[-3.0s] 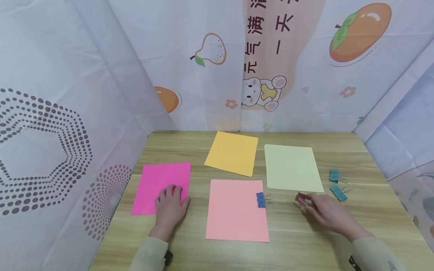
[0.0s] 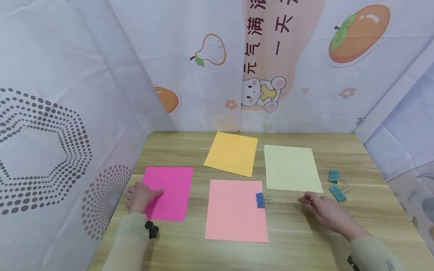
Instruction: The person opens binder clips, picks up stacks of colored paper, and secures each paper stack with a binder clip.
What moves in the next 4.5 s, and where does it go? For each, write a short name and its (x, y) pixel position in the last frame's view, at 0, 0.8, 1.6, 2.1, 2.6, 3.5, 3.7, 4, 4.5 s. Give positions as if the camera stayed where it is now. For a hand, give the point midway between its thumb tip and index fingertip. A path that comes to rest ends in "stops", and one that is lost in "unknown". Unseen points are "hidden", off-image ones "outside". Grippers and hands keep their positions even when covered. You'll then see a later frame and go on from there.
right hand: (307, 204) (306, 208) (304, 210) (304, 210) (306, 209) (308, 212) stops

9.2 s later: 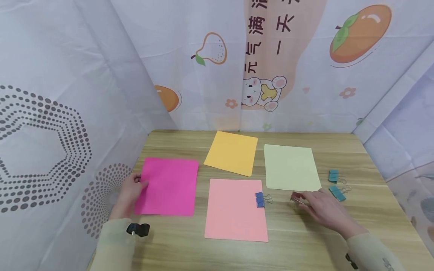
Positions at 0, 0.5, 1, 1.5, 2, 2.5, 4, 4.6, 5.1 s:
magenta paper stack: (169, 187) (168, 170) (178, 165) (188, 164) (198, 166) (205, 167) (215, 171) (215, 172) (213, 174)
pink binder clip: (296, 197) (292, 193) (283, 188) (268, 180) (257, 173) (250, 169) (244, 172) stops
left hand: (141, 180) (140, 166) (148, 163) (159, 163) (170, 164) (178, 163) (188, 165) stops
right hand: (302, 207) (297, 202) (288, 196) (273, 186) (260, 179) (255, 177) (249, 178) stops

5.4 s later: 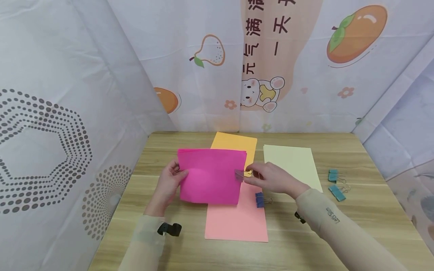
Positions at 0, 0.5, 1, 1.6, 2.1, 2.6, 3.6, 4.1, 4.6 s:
magenta paper stack: (211, 176) (207, 180) (197, 184) (189, 191) (183, 195) (179, 200) stops
pink binder clip: (239, 175) (235, 177) (225, 179) (216, 186) (210, 190) (205, 193) stops
left hand: (185, 168) (181, 171) (172, 175) (165, 184) (159, 189) (154, 193) (151, 193) (166, 180) (182, 173)
right hand: (245, 178) (251, 175) (269, 176) (283, 179) (289, 181) (294, 182) (302, 182) (304, 181) (309, 181)

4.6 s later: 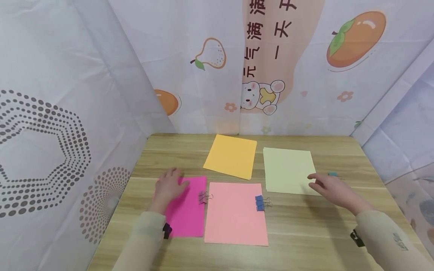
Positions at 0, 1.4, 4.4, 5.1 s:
right hand: (309, 184) (325, 183) (345, 207) (341, 205)

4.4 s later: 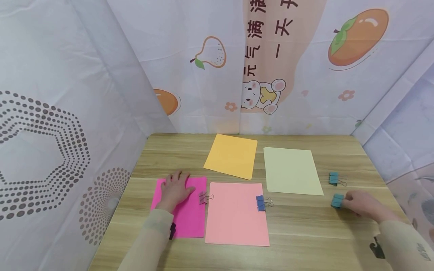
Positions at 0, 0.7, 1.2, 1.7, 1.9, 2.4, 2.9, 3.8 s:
teal binder clip: (338, 201) (332, 199) (328, 197) (325, 196) (325, 196) (324, 196) stops
right hand: (347, 207) (343, 204) (337, 201) (333, 202) (332, 203) (332, 204) (331, 207) (328, 210)

